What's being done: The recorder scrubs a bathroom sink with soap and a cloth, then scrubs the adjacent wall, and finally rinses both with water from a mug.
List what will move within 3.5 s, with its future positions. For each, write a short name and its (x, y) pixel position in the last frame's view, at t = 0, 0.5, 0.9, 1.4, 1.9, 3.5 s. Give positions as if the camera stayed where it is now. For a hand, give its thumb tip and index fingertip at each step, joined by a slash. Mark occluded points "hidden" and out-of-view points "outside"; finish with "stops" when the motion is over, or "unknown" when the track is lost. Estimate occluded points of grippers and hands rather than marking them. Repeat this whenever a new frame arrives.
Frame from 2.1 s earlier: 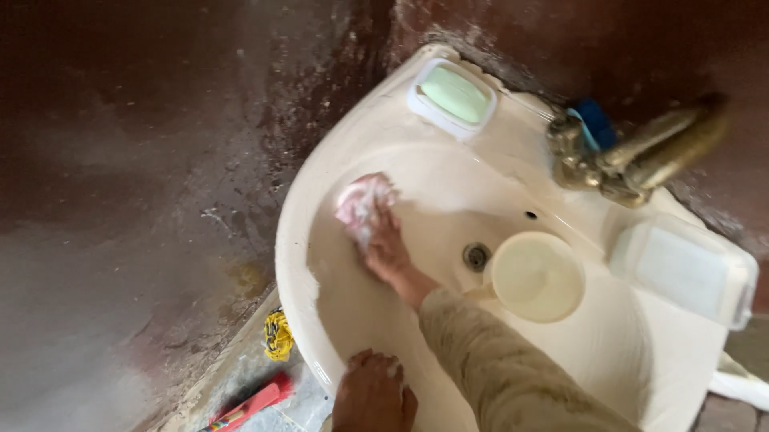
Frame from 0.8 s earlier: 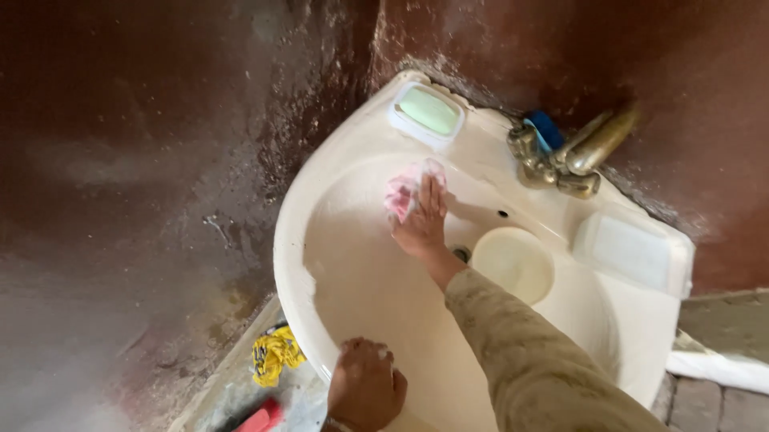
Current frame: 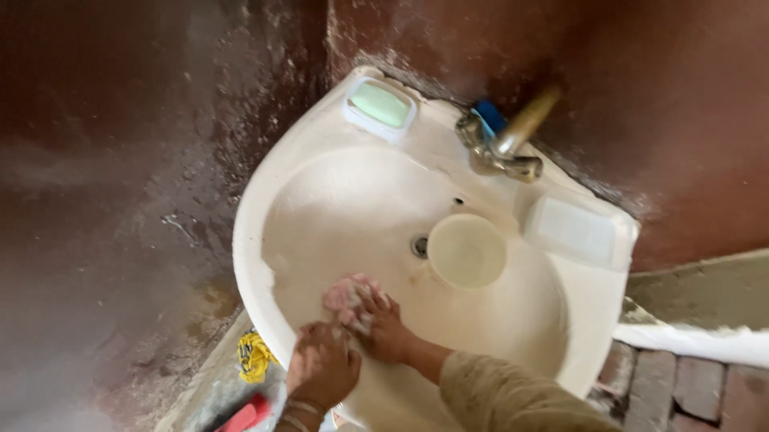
pink cloth: (353, 298) (480, 295) (436, 265) (431, 244) (453, 251) hidden
white plastic mug: (466, 252) (466, 252) (418, 232) (407, 223) (421, 225) (421, 225)
left hand: (353, 349)/(345, 341) (352, 351)/(347, 340) (355, 348)/(352, 340) (354, 346)/(349, 334) (356, 342)/(350, 333) (348, 306)/(329, 277)
right hand: (359, 328)/(346, 310) (465, 316)/(476, 290) (417, 274)/(425, 253) (423, 265)/(416, 243) (448, 271)/(442, 251) (353, 334)/(343, 313)

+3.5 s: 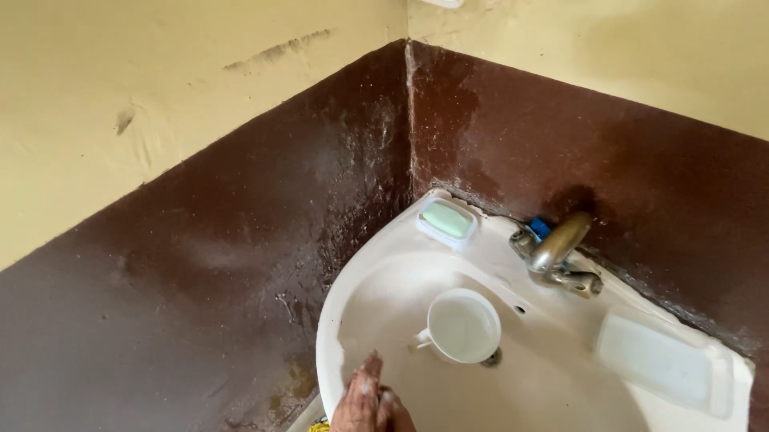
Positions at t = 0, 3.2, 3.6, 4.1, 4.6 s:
pink cloth: hidden (294, 189) (195, 189) (275, 252) (264, 237)
right hand: (389, 428)/(383, 403) (325, 201)/(328, 199) (195, 222)/(190, 209) (300, 255)/(287, 263) (308, 247)/(297, 252)

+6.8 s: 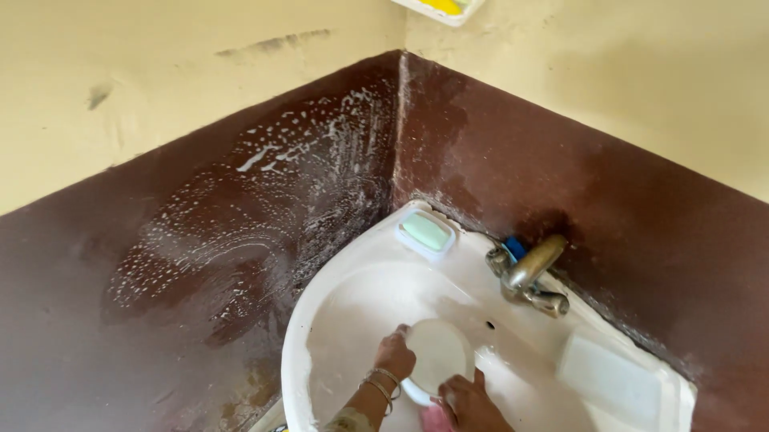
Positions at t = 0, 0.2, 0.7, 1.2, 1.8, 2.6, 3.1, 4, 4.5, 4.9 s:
white plastic mug: (436, 359) (427, 371) (303, 262) (354, 169) (327, 163) (365, 370) (190, 253) (368, 388) (429, 343) (444, 373)
left hand: (409, 348)/(405, 326) (394, 365)/(395, 347) (285, 240)/(281, 234) (205, 186)/(214, 178) (249, 218)/(258, 214) (305, 325)/(300, 317) (127, 264)/(129, 252) (334, 326)/(328, 303) (407, 271)/(405, 288) (458, 319)/(463, 323)
right hand: (434, 390)/(438, 382) (432, 404)/(442, 400) (313, 265)/(305, 256) (344, 172)/(354, 160) (314, 152)/(319, 146) (342, 385)/(355, 364) (175, 282)/(198, 249) (335, 376)/(352, 357) (421, 352)/(444, 350) (447, 404)/(450, 393)

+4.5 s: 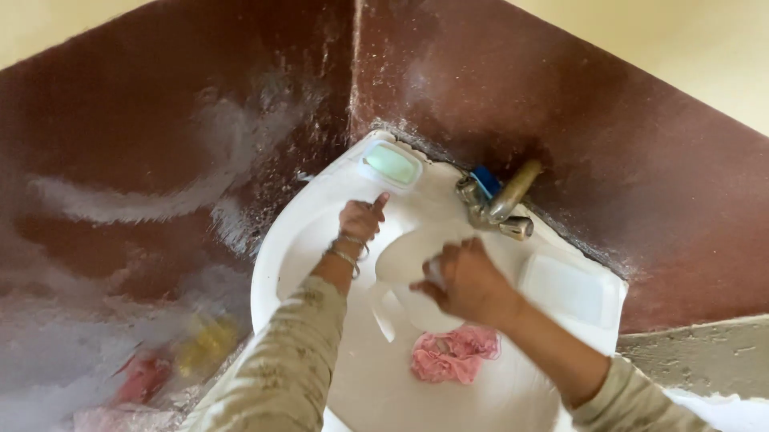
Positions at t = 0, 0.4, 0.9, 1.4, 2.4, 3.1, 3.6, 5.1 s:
white plastic mug: (421, 278) (434, 301) (434, 279) stops
metal tap knob: (518, 227) (518, 227) (520, 219) (509, 218) (521, 219) (528, 214) stops
left hand: (384, 201)/(384, 220) (442, 248)/(447, 251) (426, 271)/(428, 272) (388, 382)/(392, 376) (385, 383)/(380, 384) (384, 381)/(380, 383) (383, 385)/(380, 387) (439, 224)/(468, 221)
right hand: (417, 290)/(439, 285) (437, 330)/(440, 320) (502, 207)/(510, 216) (501, 225)/(508, 212) (507, 231)/(508, 211) (497, 242)/(480, 227) (426, 258)/(428, 254) (425, 172)/(433, 196)

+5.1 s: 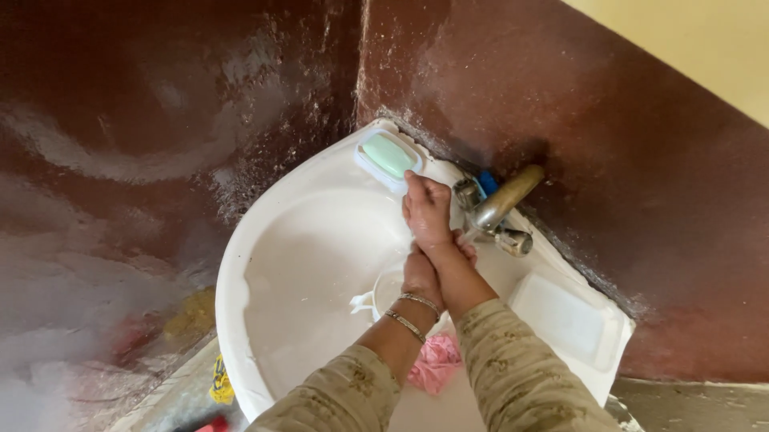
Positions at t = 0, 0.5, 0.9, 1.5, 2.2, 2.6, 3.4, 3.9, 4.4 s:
white plastic mug: (394, 296) (394, 296) (394, 296) (394, 296) (394, 296) (394, 296) (394, 296) (394, 296) (410, 305)
left hand: (422, 232)/(453, 232) (437, 242)/(450, 257) (450, 224)/(460, 224) (465, 226)/(461, 227) (454, 211)/(448, 208) (427, 236)/(436, 229) (358, 388)/(360, 384) (358, 419)/(352, 418) (358, 422)/(351, 420)
right hand: (409, 174)/(415, 201) (420, 223)/(424, 236) (463, 236)/(425, 235) (446, 237)/(423, 233) (444, 212)/(429, 213) (436, 217)/(425, 221) (435, 246)/(433, 242) (424, 278)/(419, 280) (399, 332)/(401, 328)

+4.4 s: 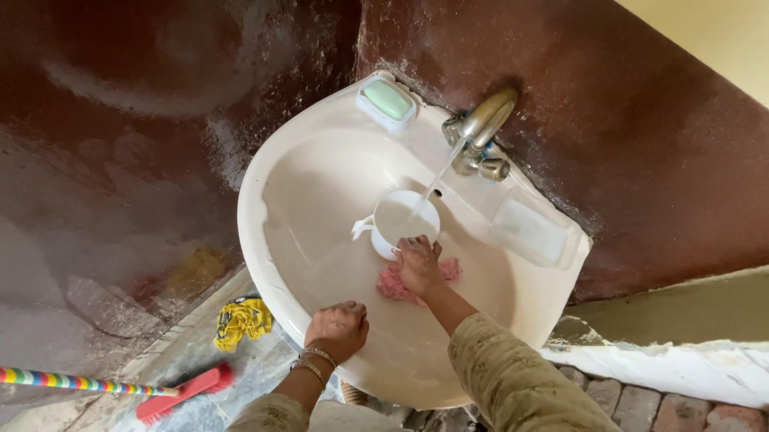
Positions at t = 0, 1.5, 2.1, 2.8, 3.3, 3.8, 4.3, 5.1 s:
white plastic mug: (405, 223) (406, 223) (421, 234) (468, 205) (549, 129) (566, 75) (573, 67) (561, 82)
left hand: (364, 320)/(358, 320) (362, 314)/(357, 314) (367, 312)/(361, 312) (374, 299)/(368, 302) (430, 150)/(404, 123) (477, 52)/(464, 54) (482, 71)/(481, 61) (431, 77)/(426, 65)
right hand: (397, 255)/(399, 254) (395, 248)/(399, 251) (413, 235)/(418, 240) (462, 196)/(465, 196) (538, 98)/(537, 97) (548, 36)/(553, 21) (546, 31)/(557, 10) (518, 65)/(518, 59)

